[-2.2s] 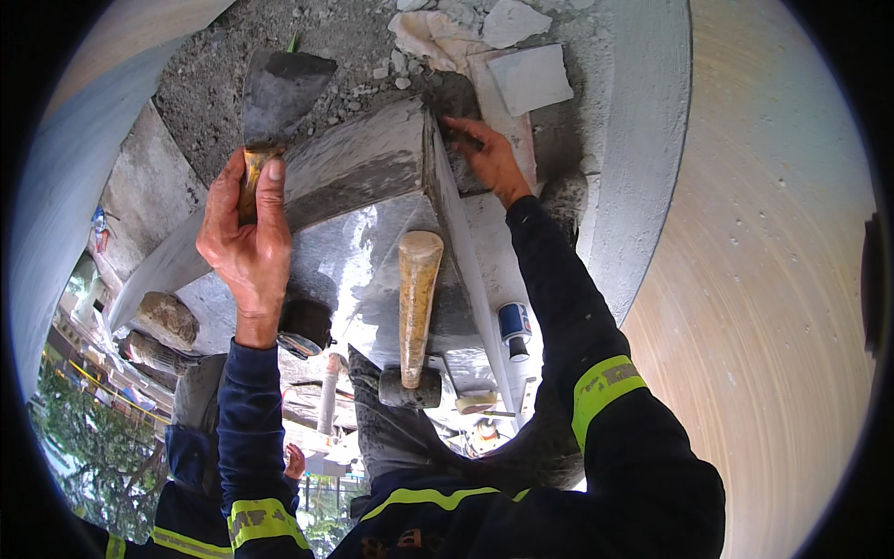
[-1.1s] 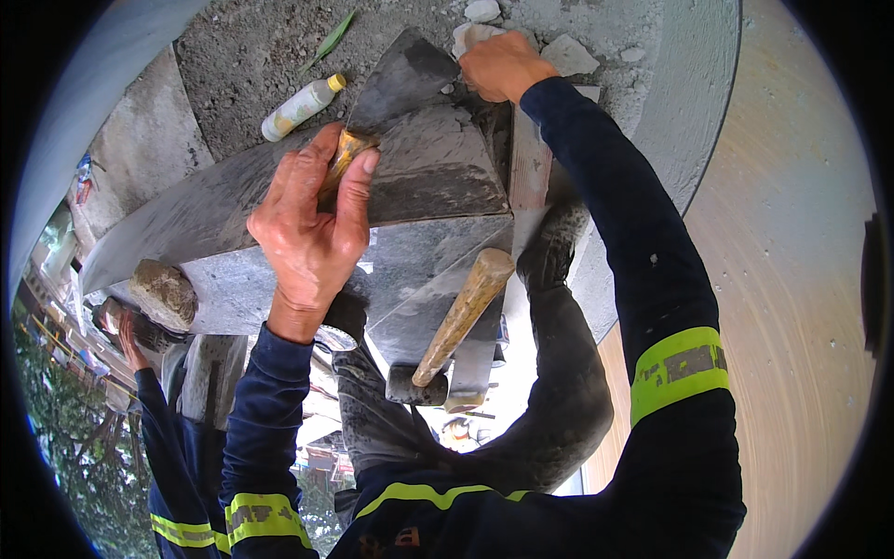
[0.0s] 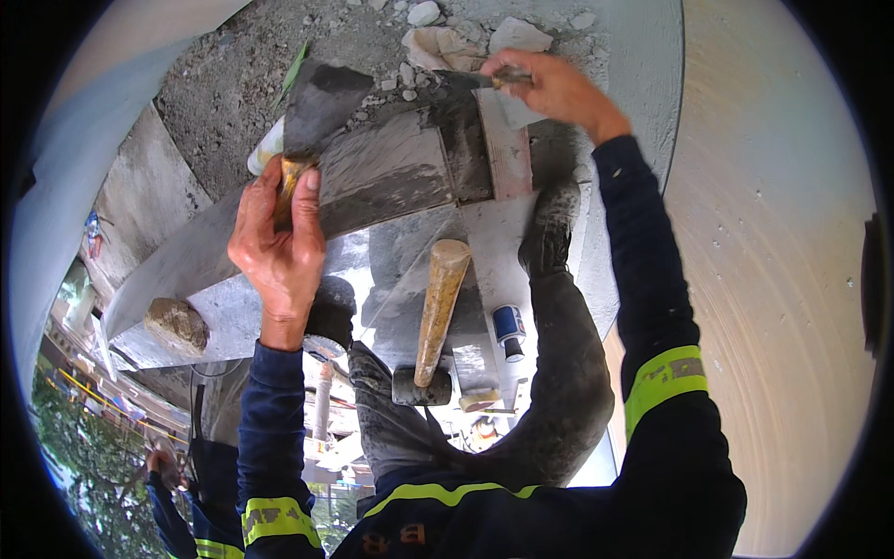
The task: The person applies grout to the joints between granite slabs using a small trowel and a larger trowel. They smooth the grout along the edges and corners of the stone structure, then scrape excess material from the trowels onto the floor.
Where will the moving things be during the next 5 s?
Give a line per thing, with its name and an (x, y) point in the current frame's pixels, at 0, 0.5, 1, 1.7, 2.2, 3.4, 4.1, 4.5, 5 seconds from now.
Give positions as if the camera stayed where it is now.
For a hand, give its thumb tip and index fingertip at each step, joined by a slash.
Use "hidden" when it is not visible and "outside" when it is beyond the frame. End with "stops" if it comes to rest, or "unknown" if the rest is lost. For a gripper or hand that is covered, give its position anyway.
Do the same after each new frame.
wide trowel with wooden handle: (310, 131) (289, 141) (290, 139) (302, 137) (316, 131) hidden (312, 136) (304, 135) (285, 138)
small trowel with wooden handle: (486, 80) (459, 137) (450, 139) (463, 116) (465, 71) (445, 85) (457, 92) (494, 110) (467, 101)
left hand: (308, 175)/(282, 158) (288, 178)/(264, 159) (291, 179)/(266, 160) (299, 178)/(274, 161) (314, 175)/(287, 155) unknown
right hand: (506, 91)/(488, 73) (452, 146)/(454, 130) (447, 151)/(448, 132) (476, 131)/(467, 112) (471, 76)/(454, 55) (458, 78)/(438, 69) (478, 74)/(463, 63) (522, 127)/(513, 105) (493, 115)/(482, 99)

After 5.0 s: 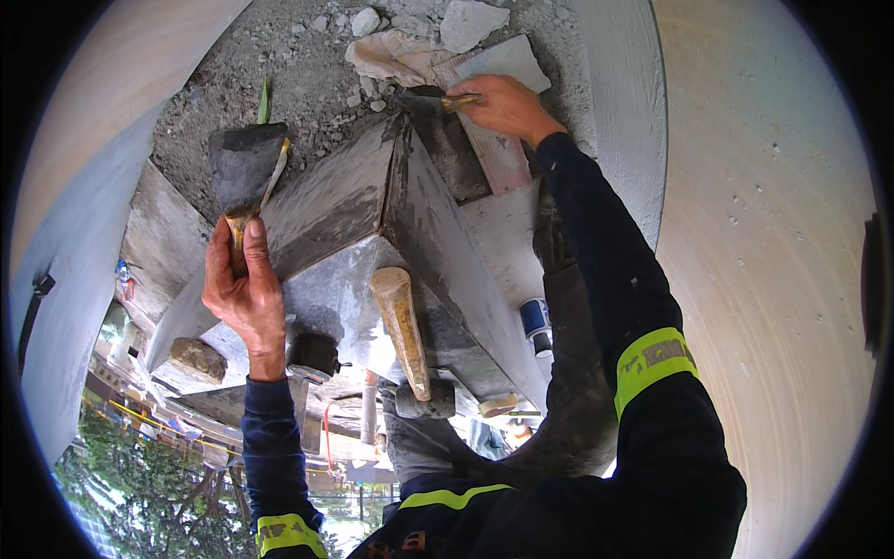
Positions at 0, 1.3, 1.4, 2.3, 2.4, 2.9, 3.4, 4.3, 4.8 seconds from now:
wide trowel with wooden handle: (244, 187) (245, 186) (248, 183) (244, 179) (248, 177) (244, 178) (243, 174) (283, 467) (217, 545)
small trowel with wooden handle: (439, 98) (472, 120) (465, 126) (427, 189) (440, 196) (421, 182) (463, 142) outside outside
left hand: (250, 227)/(229, 210) (251, 224)/(232, 208) (253, 223)/(233, 207) (251, 218)/(233, 202) (252, 217)/(234, 201) (249, 214)/(231, 201) (247, 210)/(239, 196) (310, 487)/(283, 456) (246, 551)/(224, 529)
right hand: (469, 107)/(456, 92) (496, 137)/(478, 117) (492, 145)/(475, 120) (455, 219)/(432, 189) (472, 219)/(446, 190) (461, 214)/(434, 187) (485, 194)/(472, 150) outside/(380, 542) outside

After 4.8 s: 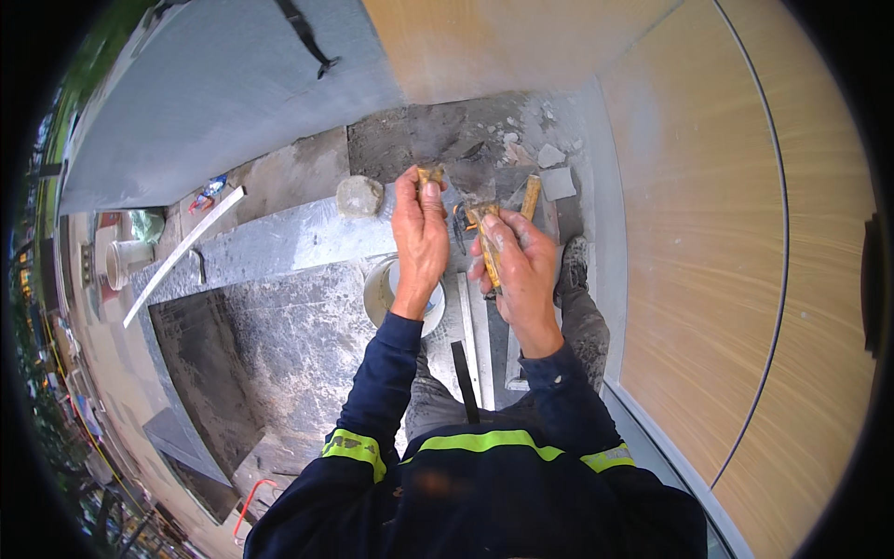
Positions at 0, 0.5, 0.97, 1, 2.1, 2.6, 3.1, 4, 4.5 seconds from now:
wide trowel with wooden handle: (432, 157) (343, 272) (239, 379) (237, 383) (233, 415) (196, 365) (355, 316) (423, 138) (426, 145)
small trowel with wooden handle: (479, 203) (337, 185) (251, 334) (247, 337) (226, 426) (241, 315) (360, 324) (535, 194) (527, 197)
left hand: (429, 184)/(426, 170) (347, 304)/(341, 283) (241, 404)/(247, 379) (239, 407)/(245, 382) (236, 434)/(231, 417) (211, 395)/(210, 373) (355, 348)/(352, 321) (429, 153)/(416, 149) (427, 159)/(416, 156)
right hand: (491, 220)/(480, 217) (350, 214)/(353, 197) (288, 351)/(256, 342) (284, 353)/(252, 346) (257, 423)/(219, 439) (271, 359)/(250, 317) (387, 374)/(386, 328) (538, 209)/(538, 194) (532, 213)/(530, 196)

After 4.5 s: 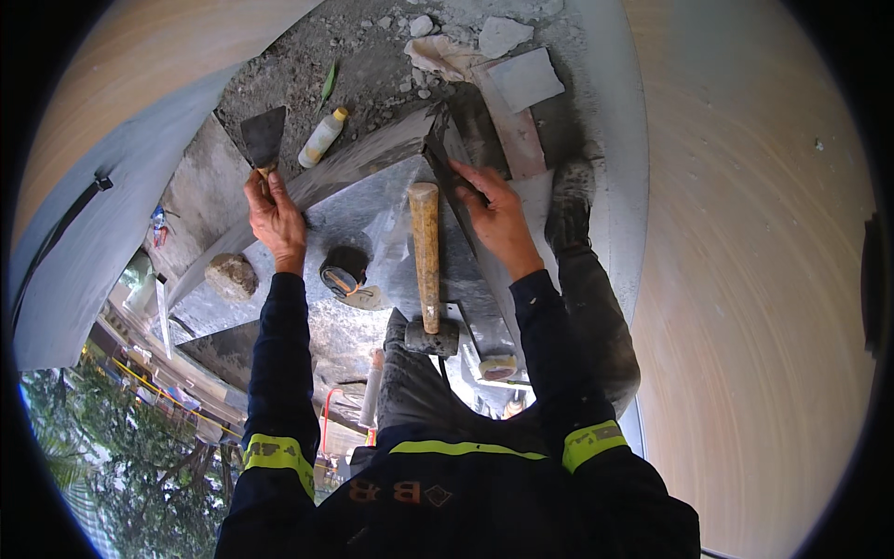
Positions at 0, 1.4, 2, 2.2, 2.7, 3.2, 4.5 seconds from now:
small trowel with wooden handle: (447, 165) (464, 139) (461, 172) (469, 162) (450, 178) (447, 165) (469, 112)
right hand: (462, 193)/(453, 163) (486, 158)/(471, 138) (500, 191)/(481, 167) (485, 184)/(474, 153) (477, 208)/(461, 179) (473, 197)/(456, 169) (479, 123)/(473, 108)

